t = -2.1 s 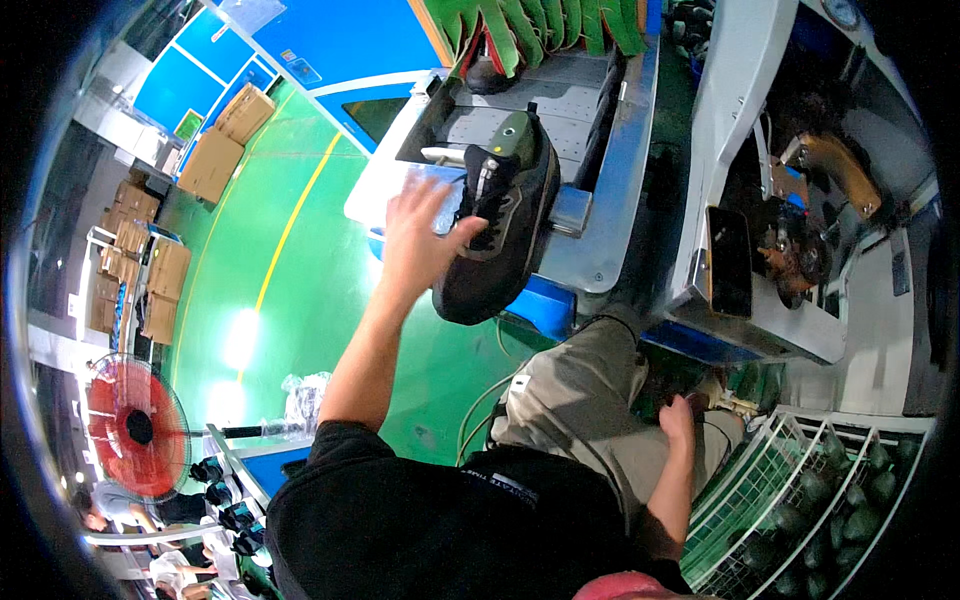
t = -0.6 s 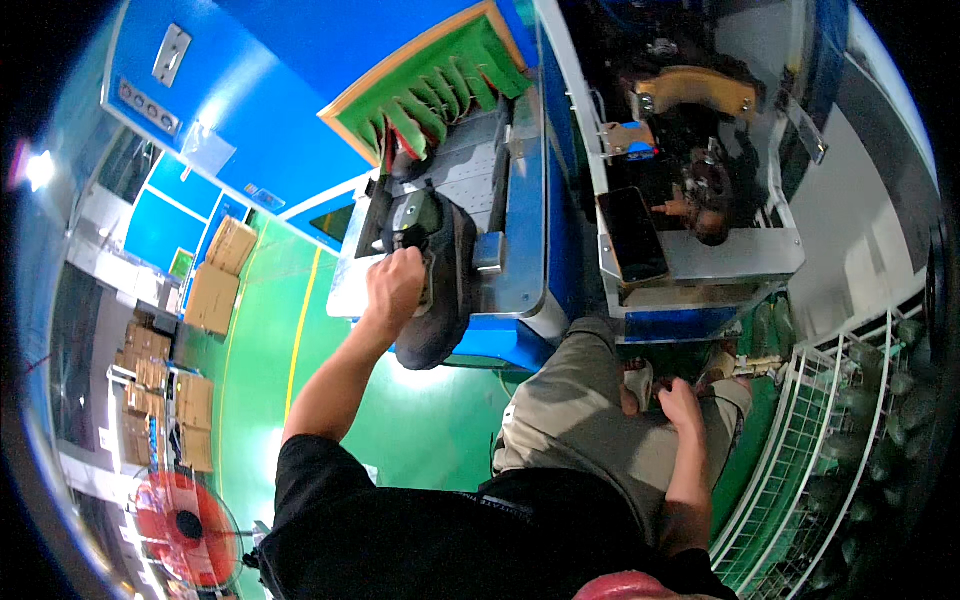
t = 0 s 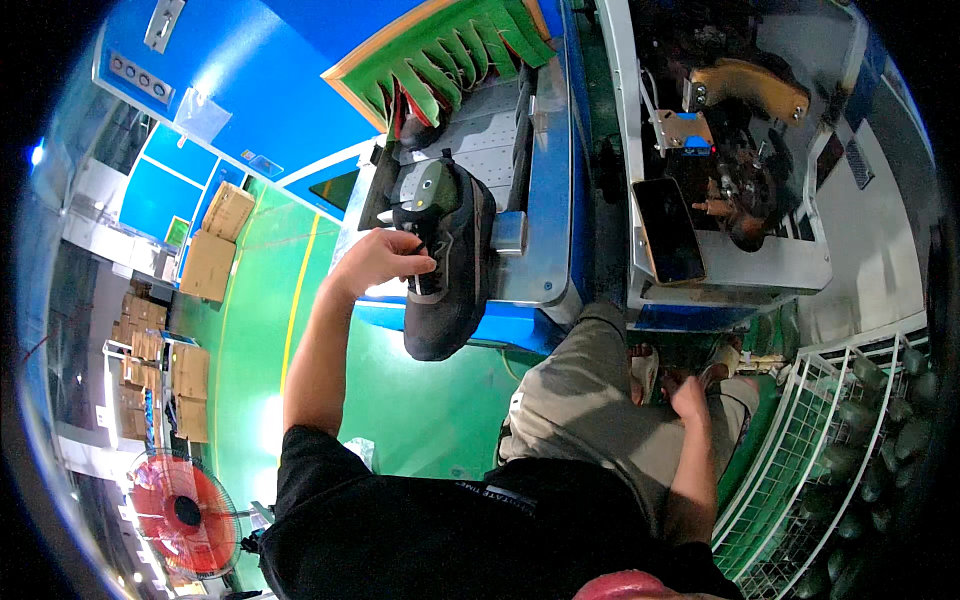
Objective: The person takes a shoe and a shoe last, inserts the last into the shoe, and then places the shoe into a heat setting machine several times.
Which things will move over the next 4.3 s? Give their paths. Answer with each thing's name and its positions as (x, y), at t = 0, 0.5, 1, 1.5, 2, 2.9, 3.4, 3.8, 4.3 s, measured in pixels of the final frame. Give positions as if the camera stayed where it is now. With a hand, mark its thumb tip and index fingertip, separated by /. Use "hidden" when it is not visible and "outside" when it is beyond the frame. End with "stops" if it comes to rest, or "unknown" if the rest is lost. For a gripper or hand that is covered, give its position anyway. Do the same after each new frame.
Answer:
black and grey sneaker: (449, 267) (454, 265) (462, 286) (628, 391) (686, 440) (847, 212) (832, 203) (814, 166) (805, 160)
green shoe last: (432, 186) (442, 184) (426, 221) (628, 313) (712, 370) (768, 132) hidden hidden hidden
left hand: (426, 264)/(413, 269) (463, 247)/(421, 224) (436, 281)/(425, 258) (568, 388)/(571, 335) (645, 424)/(627, 396) (797, 248)/(792, 241) (781, 235)/(784, 245) (737, 225)/(749, 240) (736, 326)/(727, 355)
right hand: (669, 382)/(673, 384) (668, 383)/(680, 373) (665, 381)/(676, 369) (679, 414)/(670, 369) (716, 469)/(709, 433) (842, 148)/(852, 92) (779, 129)/(795, 74) (767, 99)/(785, 56) (771, 110)/(790, 48)

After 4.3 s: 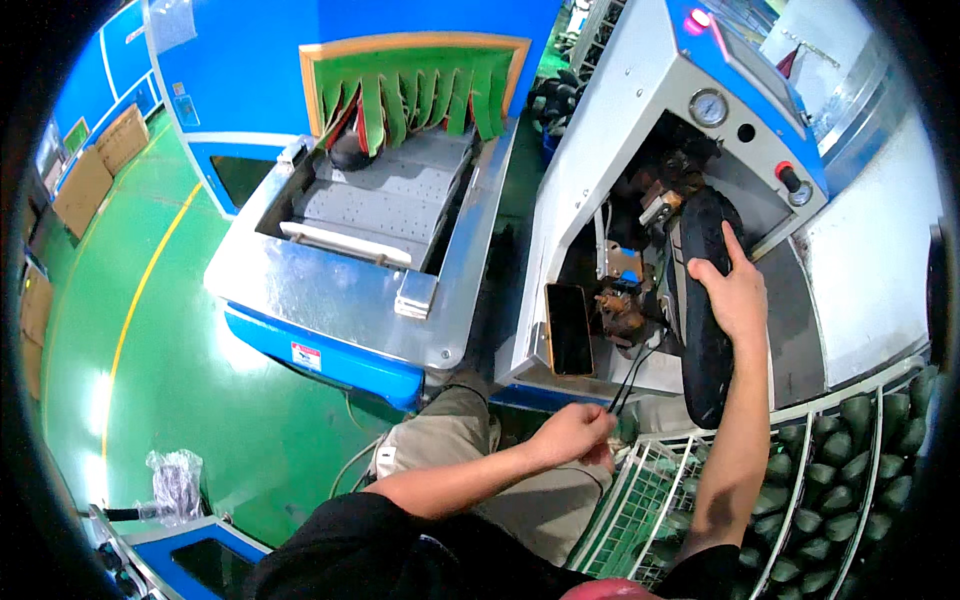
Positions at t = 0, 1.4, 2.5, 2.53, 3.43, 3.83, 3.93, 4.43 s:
black and grey sneaker: (705, 304) (700, 294) (534, 501) (544, 498) (550, 476) (514, 478) (506, 480) (497, 470)
green shoe last: hidden hidden (736, 369) (736, 369) (627, 518) (625, 501) (633, 490) (657, 455)
left hand: (617, 417)/(605, 438) (727, 216)/(704, 202) (520, 463)/(526, 457) (511, 466)/(520, 458) (499, 500)/(502, 469) (445, 517)/(466, 466) (441, 514)/(458, 464) (448, 508)/(454, 470)
right hand: (697, 267)/(731, 225) (670, 266)/(738, 274) (667, 494)/(700, 436) (691, 453)/(695, 403) (604, 556)/(625, 529) (610, 496)/(618, 513) (626, 480)/(632, 502) (652, 458)/(648, 465)

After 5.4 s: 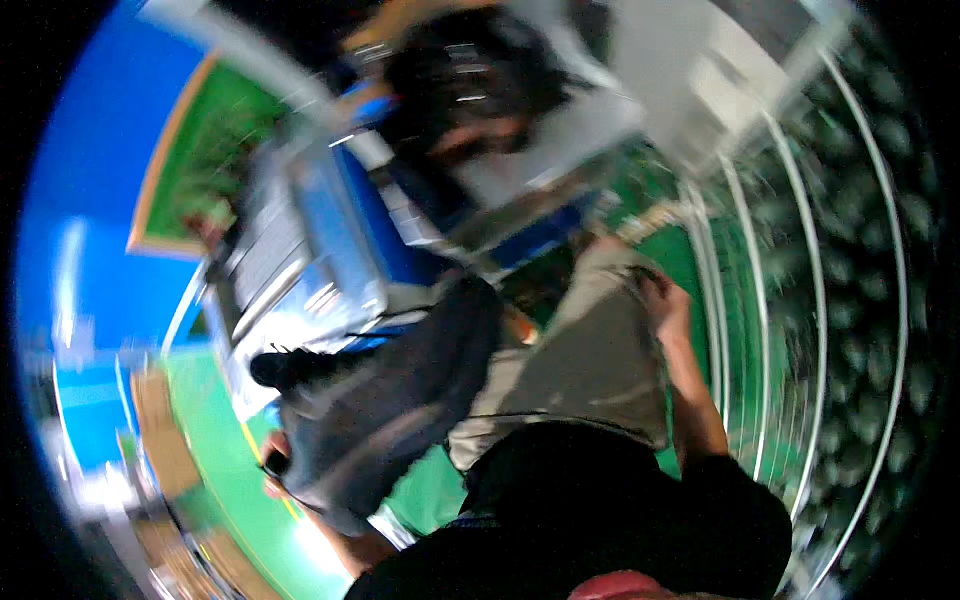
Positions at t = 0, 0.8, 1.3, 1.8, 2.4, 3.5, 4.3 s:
black and grey sneaker: (387, 405) (246, 364) hidden hidden hidden (238, 367) (238, 367)
left hand: (271, 480)/(284, 447) (221, 316)/(214, 322) (268, 209)/(254, 200) (337, 207)/(314, 187) (387, 235)/(357, 201) (277, 318)/(254, 330) (284, 309)/(246, 320)
right hand: (650, 281)/(649, 273) (561, 142)/(579, 159) (547, 159)/(572, 173) (523, 150)/(549, 168) (510, 148)/(528, 158) (533, 136)/(551, 149) (545, 286)/(556, 283)

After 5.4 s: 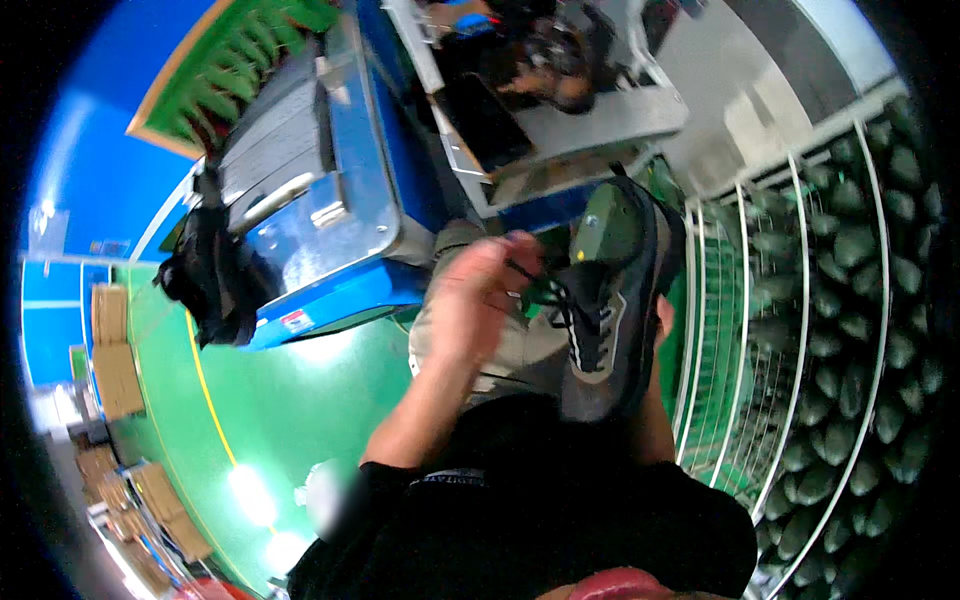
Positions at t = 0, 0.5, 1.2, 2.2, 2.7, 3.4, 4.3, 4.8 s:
black and grey sneaker: (618, 307) (590, 303) (574, 296) (561, 299) (568, 300) (624, 301) (592, 301) (692, 239)
green shoe last: (606, 225) (565, 222) (548, 219) (537, 231) (541, 227) (612, 208) (566, 230) (642, 154)
left hand: (483, 248)/(508, 246) (543, 284)/(512, 253) (437, 285)/(432, 284) (503, 293)/(505, 277) (522, 332)/(518, 336) (578, 285)/(585, 268) (516, 304)/(523, 298) (593, 288)/(598, 279)
right hand: (657, 300)/(639, 288) (624, 282)/(595, 271) (608, 271)/(601, 255) (586, 278)/(598, 251) (600, 281)/(581, 271) (651, 275)/(624, 263) (625, 292)/(608, 276) (728, 258)/(735, 194)

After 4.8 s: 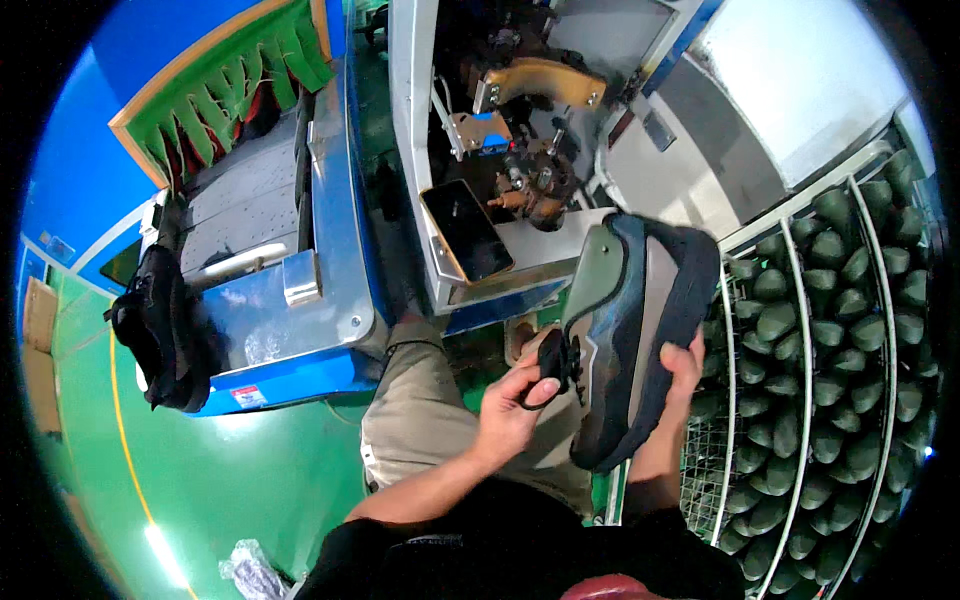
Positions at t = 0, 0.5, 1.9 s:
black and grey sneaker: (638, 337) (657, 170) (600, 142)
green shoe last: (598, 270) (573, 114) hidden
left hand: (553, 382)/(556, 375) (592, 216)/(605, 229) (562, 333)/(561, 336)
right hand: (669, 350)/(671, 297) (667, 122)/(681, 74) (581, 93)/(619, 45)

